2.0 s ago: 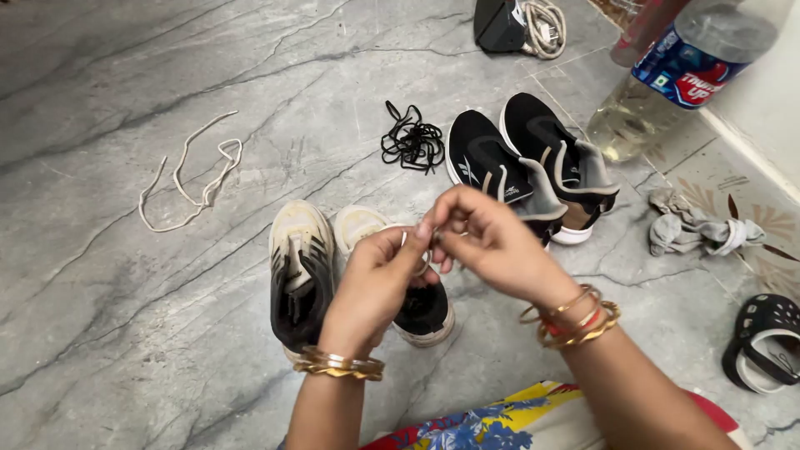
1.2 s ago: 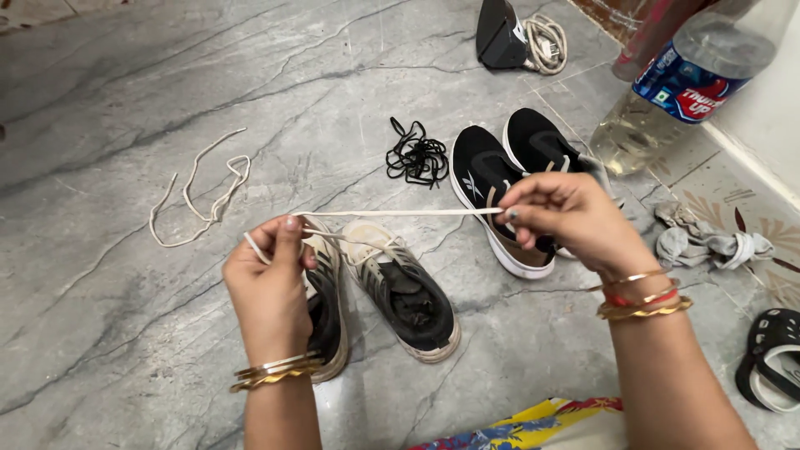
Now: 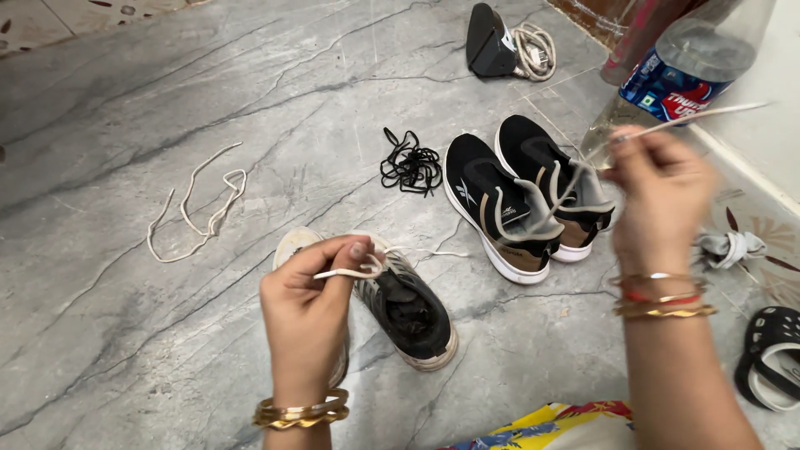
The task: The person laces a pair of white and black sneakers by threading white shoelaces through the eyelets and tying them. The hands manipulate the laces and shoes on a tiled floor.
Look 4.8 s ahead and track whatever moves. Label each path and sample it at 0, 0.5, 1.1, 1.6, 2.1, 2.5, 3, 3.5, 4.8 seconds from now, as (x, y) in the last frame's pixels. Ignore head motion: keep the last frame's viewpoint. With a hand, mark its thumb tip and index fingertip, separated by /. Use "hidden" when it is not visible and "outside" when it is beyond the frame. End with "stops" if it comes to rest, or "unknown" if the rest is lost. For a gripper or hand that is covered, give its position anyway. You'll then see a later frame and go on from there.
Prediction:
white and black sneaker: (404, 304) (404, 304) (404, 304) (404, 304) (404, 304) (405, 305) (414, 305) (412, 305) (389, 287)
white shoelace: (456, 244) (444, 259) (396, 318) (410, 311) (396, 330) (452, 235) (425, 226) (393, 98) (382, 85)
left hand: (359, 249)/(364, 235) (405, 257)/(403, 263) (388, 248)/(387, 248) (401, 258)/(401, 255) (401, 258)/(404, 253) (409, 279)/(385, 255) (421, 288)/(402, 291) (424, 292)/(401, 292) (374, 259)/(356, 251)
right hand: (624, 134)/(622, 130) (490, 193)/(475, 204) (406, 341)/(392, 303) (408, 341)/(390, 330) (411, 321)/(400, 318) (557, 186)/(548, 187) (502, 87)/(490, 87) outside outside

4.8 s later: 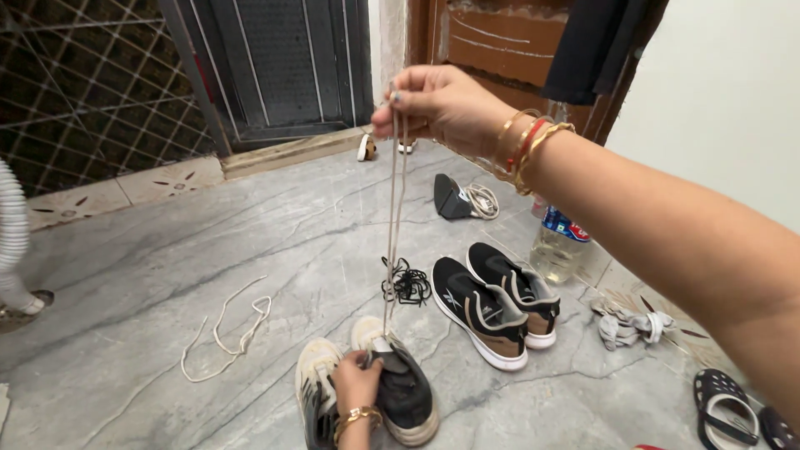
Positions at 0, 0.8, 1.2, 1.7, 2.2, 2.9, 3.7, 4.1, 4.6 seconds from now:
white and black sneaker: (394, 381) (398, 381) (398, 381) (398, 381) (398, 381) (398, 381) (425, 400) (427, 403) (431, 407)
white shoelace: (395, 219) (379, 249) (351, 289) (412, 295) (442, 366) (459, 337) (461, 343) (432, 352) (483, 360)
left hand: (379, 360)/(363, 354) (345, 331)/(342, 324) (388, 326)/(375, 299) (370, 327)/(366, 323) (372, 314)/(372, 310) (402, 347)/(390, 330) (419, 368)/(393, 378) (403, 368)/(393, 379) (397, 372)/(395, 381)
right hand: (394, 90)/(391, 95) (364, 147)/(363, 152) (339, 232)/(329, 233) (510, 149)/(506, 143) (502, 318)/(499, 304) (489, 281)/(479, 278) (463, 290)/(445, 292) (437, 329)/(420, 322) (416, 365)/(420, 364)

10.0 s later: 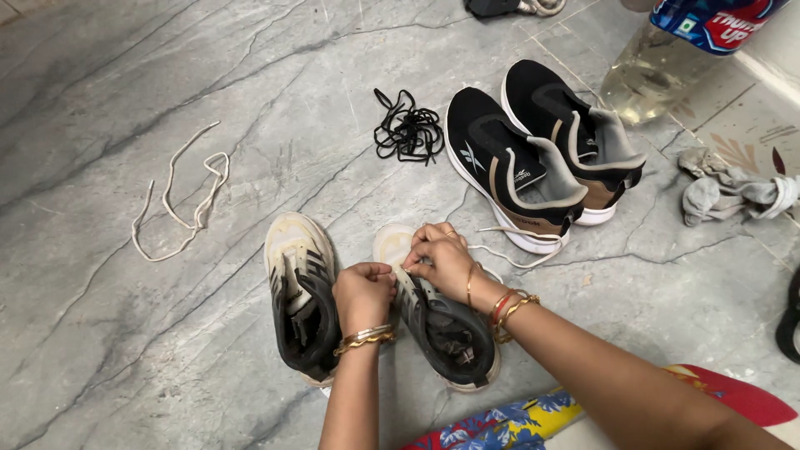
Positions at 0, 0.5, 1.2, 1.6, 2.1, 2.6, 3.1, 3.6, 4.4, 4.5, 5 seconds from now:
white and black sneaker: (435, 310) (434, 310) (434, 312) (428, 310) (421, 287) (432, 281) (432, 272) (438, 270) (429, 276) stops
white shoelace: (499, 254) (500, 253) (498, 259) (421, 254) (397, 245) (381, 255) (396, 237) (376, 242) (378, 245) (378, 247) (395, 241)
left hand: (392, 274)/(389, 271) (391, 275)/(390, 272) (399, 269)/(393, 268) (378, 254)/(377, 260) (298, 238)/(304, 237) (248, 268)/(223, 269) (359, 264)/(367, 250) (253, 289)/(249, 284) (344, 264)/(349, 257) (352, 266)/(356, 261) (371, 246)/(359, 257)
right hand: (411, 273)/(410, 266) (411, 274)/(410, 271) (413, 273)/(416, 265) (426, 285)/(464, 276) (434, 273)/(453, 276) (445, 263)/(458, 257) (452, 247)/(454, 239) (456, 241)/(457, 236) (445, 249)/(446, 242) (439, 252)/(446, 245) (443, 226)/(441, 219)

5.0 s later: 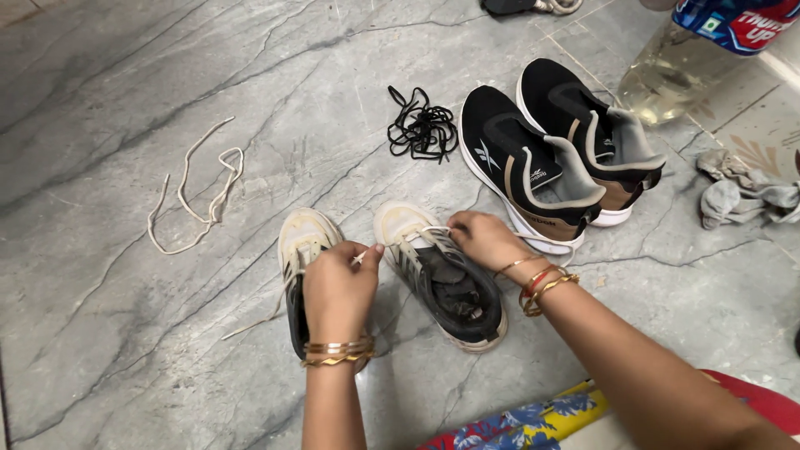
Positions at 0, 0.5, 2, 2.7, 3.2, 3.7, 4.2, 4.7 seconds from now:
white and black sneaker: (441, 276) (441, 276) (441, 276) (424, 350) (426, 344) (421, 336) (373, 325) (373, 325)
white shoelace: (402, 241) (413, 235) (411, 321) (398, 276) (383, 215) (430, 208) (385, 233) (357, 278)
left hand: (378, 246)/(366, 256) (240, 226)/(259, 223) (386, 263)/(397, 255) (374, 211)/(387, 206) (455, 327)/(410, 323) (416, 325)/(400, 298) (323, 276)/(324, 271) (202, 320)/(178, 315)
right hand: (450, 227)/(448, 219) (560, 132)/(552, 122) (409, 259)/(393, 253) (374, 186)/(376, 189) (361, 82)/(361, 97) (477, 86)/(464, 94) (482, 181)/(461, 176) (641, 145)/(612, 158)

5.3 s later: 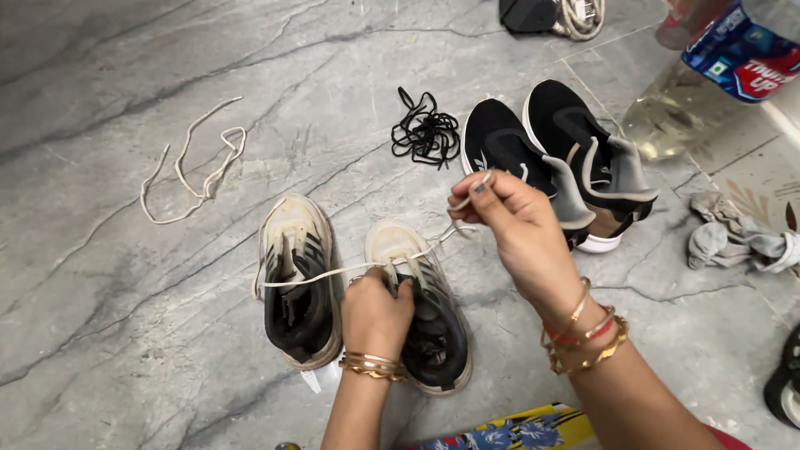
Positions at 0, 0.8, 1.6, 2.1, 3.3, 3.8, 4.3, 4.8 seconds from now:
white and black sneaker: (420, 306) (418, 302) (432, 301) (452, 296) (440, 302) (439, 301) (422, 293) (415, 297)
white shoelace: (394, 260) (391, 258) (384, 261) (417, 250) (459, 232) (452, 262) (386, 264) (370, 263)
left hand: (410, 282)/(384, 279) (395, 271)/(393, 271) (395, 271)/(392, 266) (405, 256)/(405, 249) (407, 272)/(402, 272) (404, 286)/(405, 278) (410, 283)/(388, 276) (401, 276)/(391, 277)
right hand: (480, 187)/(461, 197) (443, 238)/(442, 240) (415, 272)/(419, 268) (521, 222)/(509, 211) (722, 97)/(711, 91) (585, 135)/(577, 118) (449, 228)/(435, 223) (412, 272)/(413, 262)

